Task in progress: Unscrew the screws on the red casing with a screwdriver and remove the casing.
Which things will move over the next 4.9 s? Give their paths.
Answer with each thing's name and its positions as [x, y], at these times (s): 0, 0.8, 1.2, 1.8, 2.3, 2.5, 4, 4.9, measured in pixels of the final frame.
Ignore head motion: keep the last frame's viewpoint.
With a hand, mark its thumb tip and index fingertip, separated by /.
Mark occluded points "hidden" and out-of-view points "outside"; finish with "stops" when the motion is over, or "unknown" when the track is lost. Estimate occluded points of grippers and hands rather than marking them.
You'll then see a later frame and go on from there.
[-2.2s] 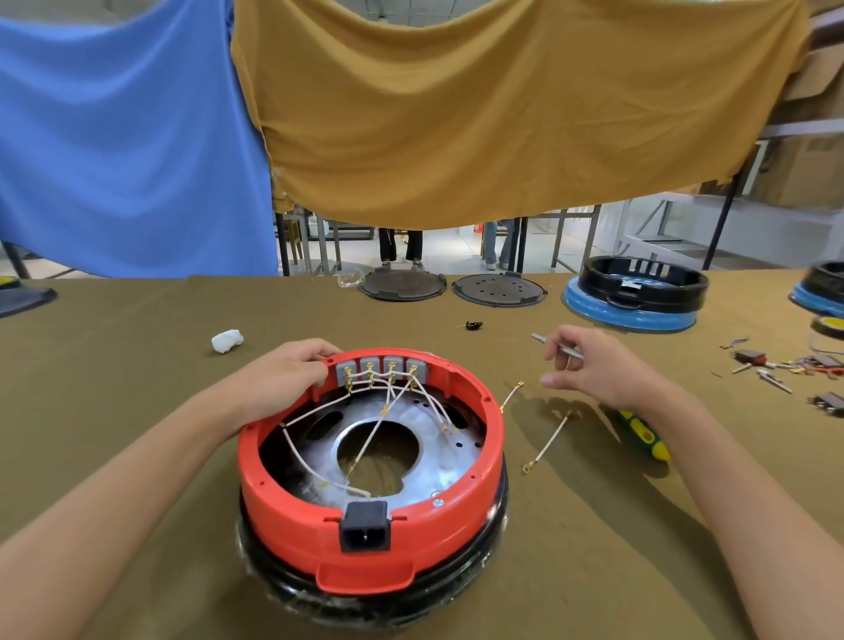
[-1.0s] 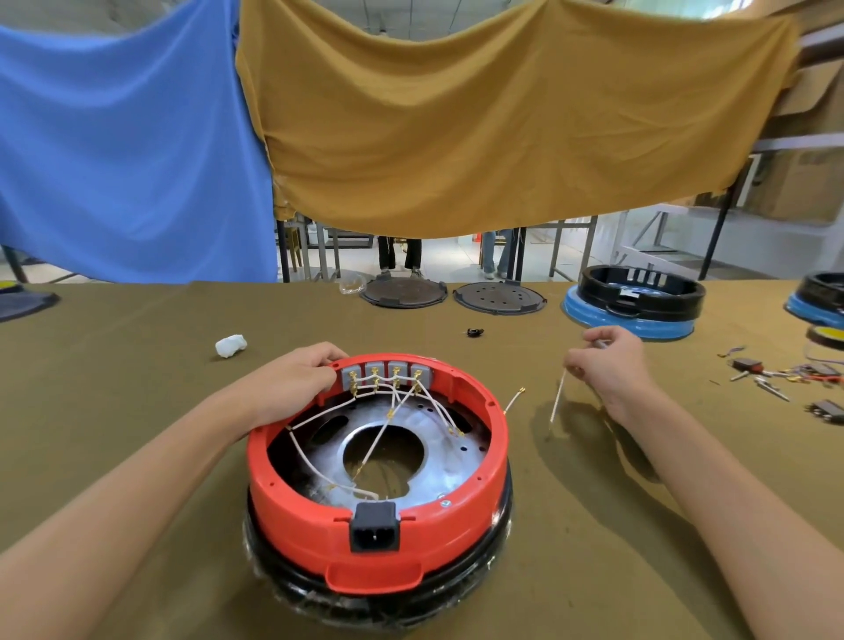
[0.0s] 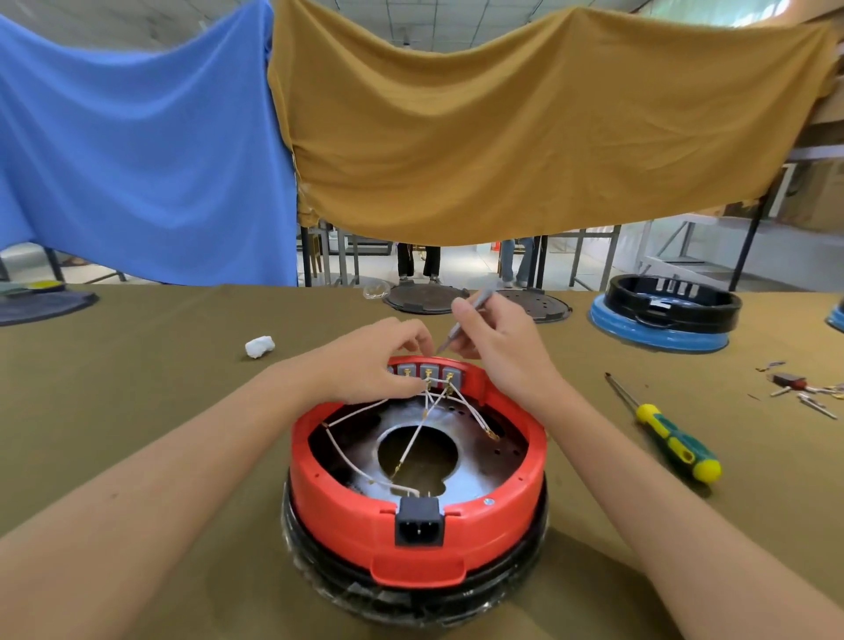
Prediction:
left hand: [428, 381]/[432, 357] [446, 382]/[448, 384] stops
right hand: [458, 294]/[455, 322] [459, 315]/[464, 338] [448, 316]/[461, 340] [449, 317]/[460, 342] [450, 316]/[460, 341] [453, 308]/[464, 335] [440, 319]/[457, 345] [449, 312]/[460, 336]

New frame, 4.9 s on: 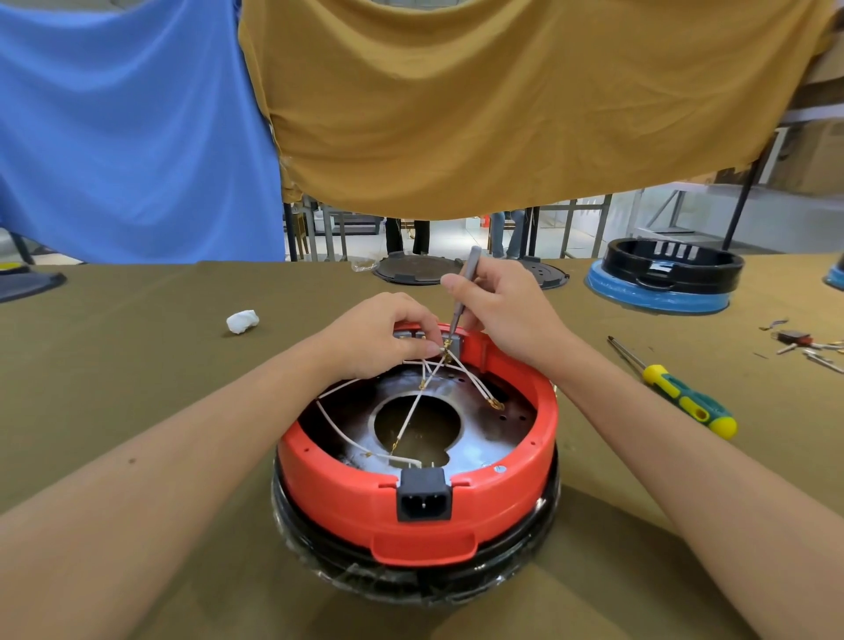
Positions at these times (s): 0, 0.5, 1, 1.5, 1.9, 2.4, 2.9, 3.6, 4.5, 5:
right hand: [446, 271]/[458, 298] [444, 274]/[459, 302] [444, 276]/[457, 301] [455, 277]/[461, 302] [463, 277]/[465, 307] [453, 283]/[459, 305] [453, 274]/[459, 304] [452, 272]/[460, 300] [458, 275]/[461, 305] [459, 271]/[463, 304]

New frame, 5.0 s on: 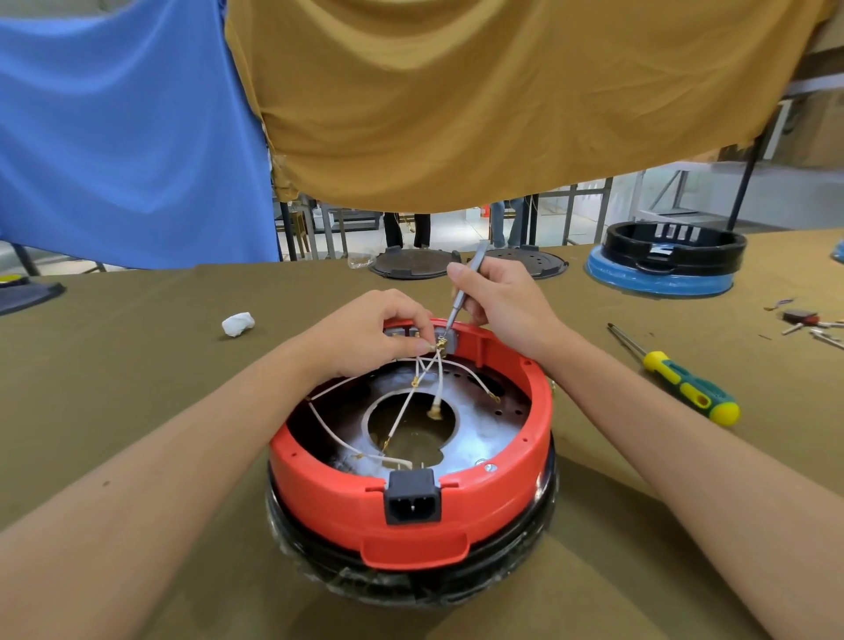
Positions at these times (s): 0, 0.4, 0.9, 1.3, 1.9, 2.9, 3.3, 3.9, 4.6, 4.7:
red round casing with wiring: [410, 449] [412, 449] [407, 454] [402, 465] stops
slim grey screwdriver: [466, 285] [460, 294] [466, 283] [455, 294] [451, 295] [442, 289] [446, 291] [417, 304] [444, 296] [445, 296]
left hand: [427, 346]/[430, 348] [428, 345]/[426, 332] [421, 345]/[411, 324] [418, 354]/[418, 352] stops
right hand: [450, 264]/[455, 298] [444, 269]/[455, 305] [450, 263]/[452, 299] [438, 279]/[443, 301] [433, 281]/[442, 302] [424, 270]/[433, 296] [428, 273]/[437, 300] [400, 300]/[421, 316] [427, 273]/[434, 299] [428, 272]/[435, 301]

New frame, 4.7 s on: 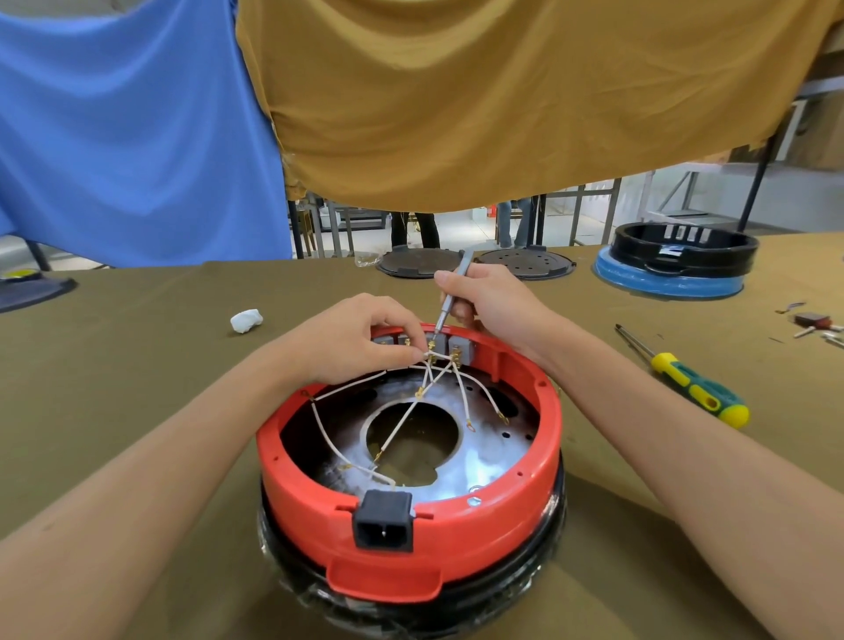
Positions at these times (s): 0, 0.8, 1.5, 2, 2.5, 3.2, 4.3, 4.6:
right hand: [436, 270]/[443, 299] [418, 276]/[439, 303] [436, 271]/[444, 298] [418, 280]/[436, 305] [430, 270]/[442, 297] stops

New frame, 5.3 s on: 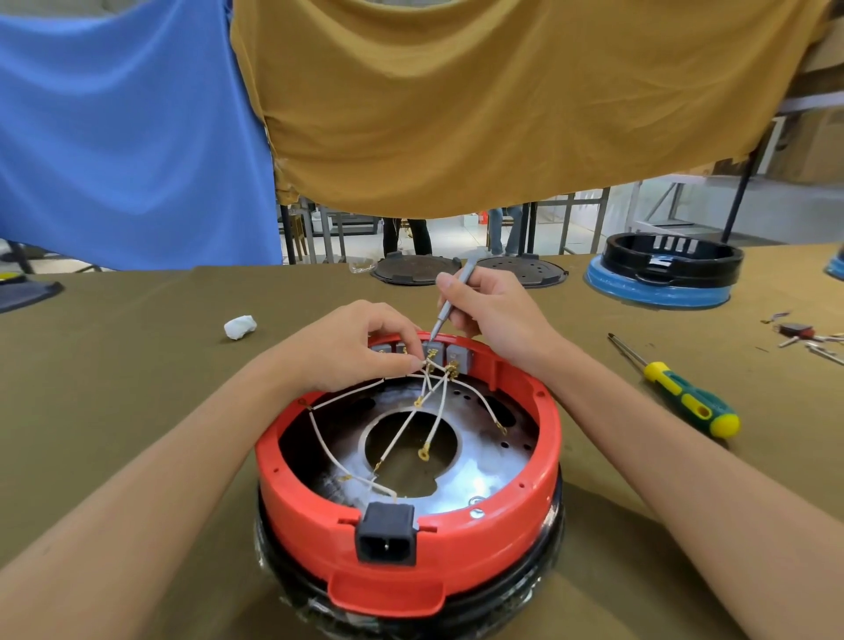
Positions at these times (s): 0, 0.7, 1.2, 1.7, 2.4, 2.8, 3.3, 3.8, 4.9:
red round casing with wiring: [407, 475] [407, 475] [406, 481] [392, 489] [387, 495] [387, 492] [389, 492] stops
slim grey screwdriver: [451, 300] [446, 308] [444, 309] [447, 315] [443, 329] [448, 323] [458, 307] [449, 308] [442, 316]
left hand: [423, 362]/[423, 366] [425, 366]/[419, 346] [413, 364]/[410, 337] [424, 372]/[430, 343] [423, 374]/[437, 344] [433, 376]/[438, 337] [430, 372]/[429, 374] stops
right hand: [438, 274]/[441, 307] [427, 284]/[436, 315] [423, 288]/[433, 320] [424, 289]/[445, 323] [418, 303]/[449, 338] [427, 296]/[445, 331] [445, 274]/[451, 317] [427, 285]/[445, 321] [416, 299]/[434, 331]

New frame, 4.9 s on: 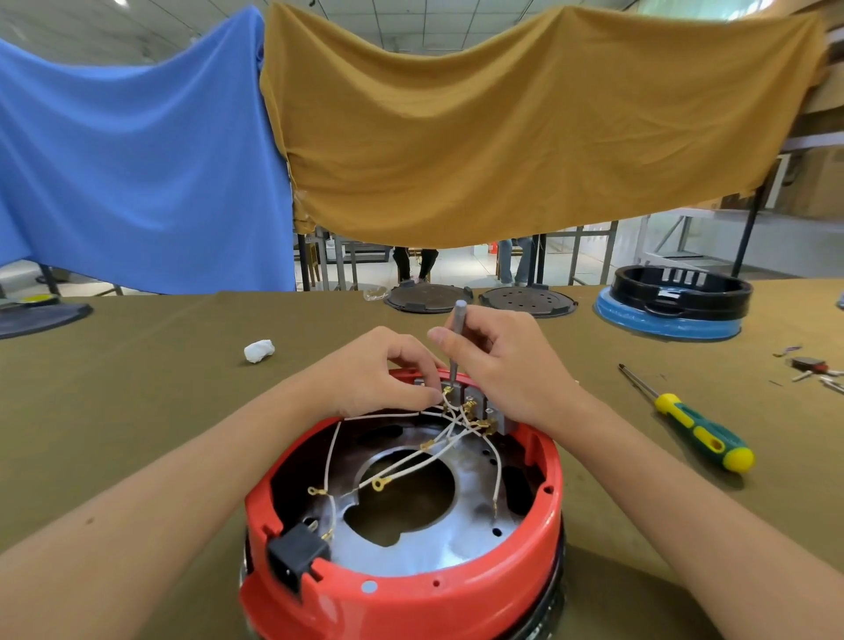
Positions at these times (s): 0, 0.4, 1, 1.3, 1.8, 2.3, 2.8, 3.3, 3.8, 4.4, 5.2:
slim grey screwdriver: [456, 344] [469, 336] [453, 344] [469, 335] [461, 341] [461, 341] [473, 337] [477, 341] [465, 337] stops
right hand: [431, 328]/[448, 358] [452, 313]/[458, 347] [430, 333]/[446, 361] [449, 314]/[459, 344] [436, 327]/[452, 355] [437, 326]/[452, 356] [455, 313]/[461, 346] [464, 315]/[465, 351] [445, 318]/[457, 347] [455, 312]/[458, 346] [452, 310]/[457, 342]

